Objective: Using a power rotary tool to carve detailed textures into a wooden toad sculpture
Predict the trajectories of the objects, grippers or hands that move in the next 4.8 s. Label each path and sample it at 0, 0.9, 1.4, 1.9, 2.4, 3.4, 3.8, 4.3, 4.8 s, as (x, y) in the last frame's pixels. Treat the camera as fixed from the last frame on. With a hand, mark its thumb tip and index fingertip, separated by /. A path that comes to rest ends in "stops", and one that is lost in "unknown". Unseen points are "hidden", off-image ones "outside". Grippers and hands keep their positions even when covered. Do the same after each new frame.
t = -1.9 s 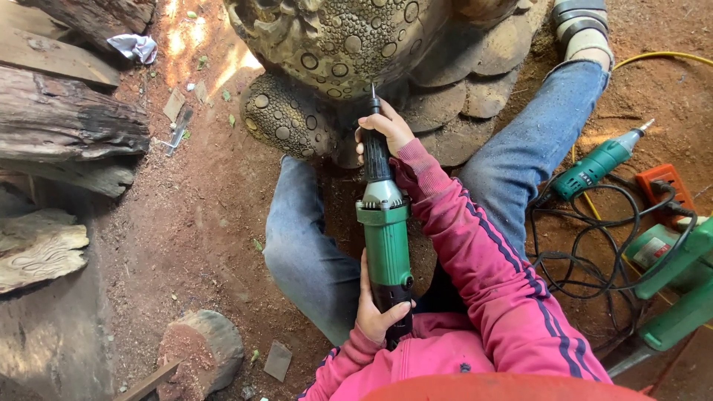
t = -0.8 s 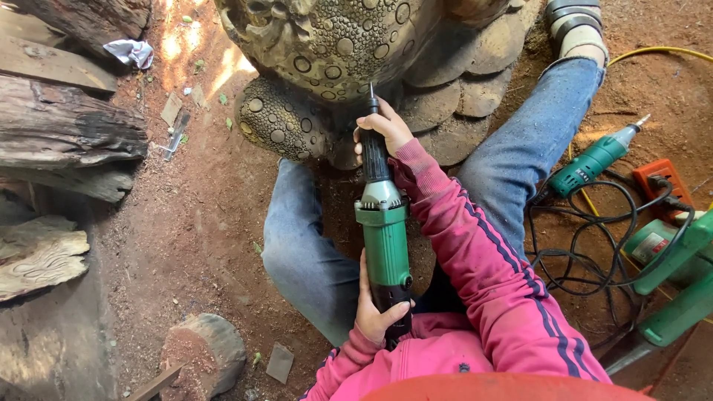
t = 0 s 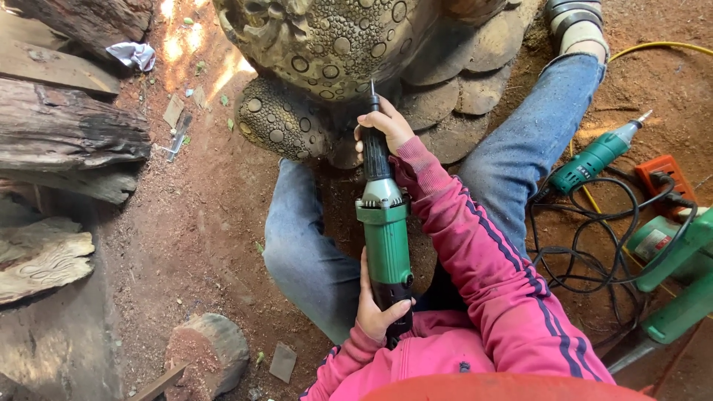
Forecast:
right hand: (366, 121)/(361, 103) (368, 118)/(363, 102) (367, 117)/(364, 104) (368, 117)/(364, 96) (369, 116)/(365, 97) (371, 115)/(368, 93) (373, 115)/(369, 93) (371, 117)/(371, 88) (370, 118)/(373, 88)

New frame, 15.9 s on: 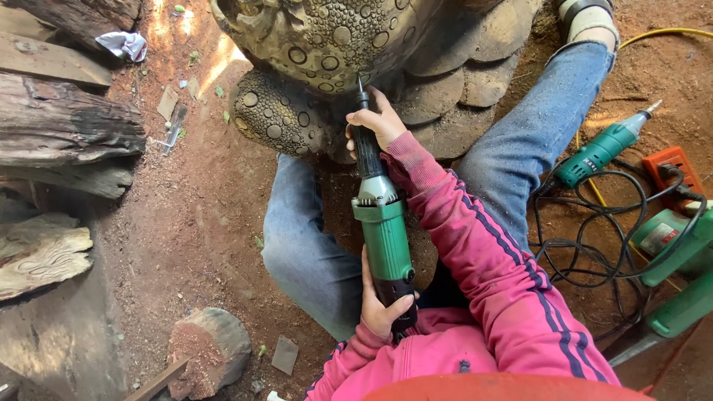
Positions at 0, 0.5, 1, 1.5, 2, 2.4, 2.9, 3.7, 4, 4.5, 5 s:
right hand: (354, 119)/(365, 86) (358, 117)/(366, 86) (356, 117)/(366, 86) (356, 121)/(365, 85) (361, 118)/(362, 85) (360, 116)/(365, 85) (364, 115)/(368, 81) (366, 114)/(369, 79) stops

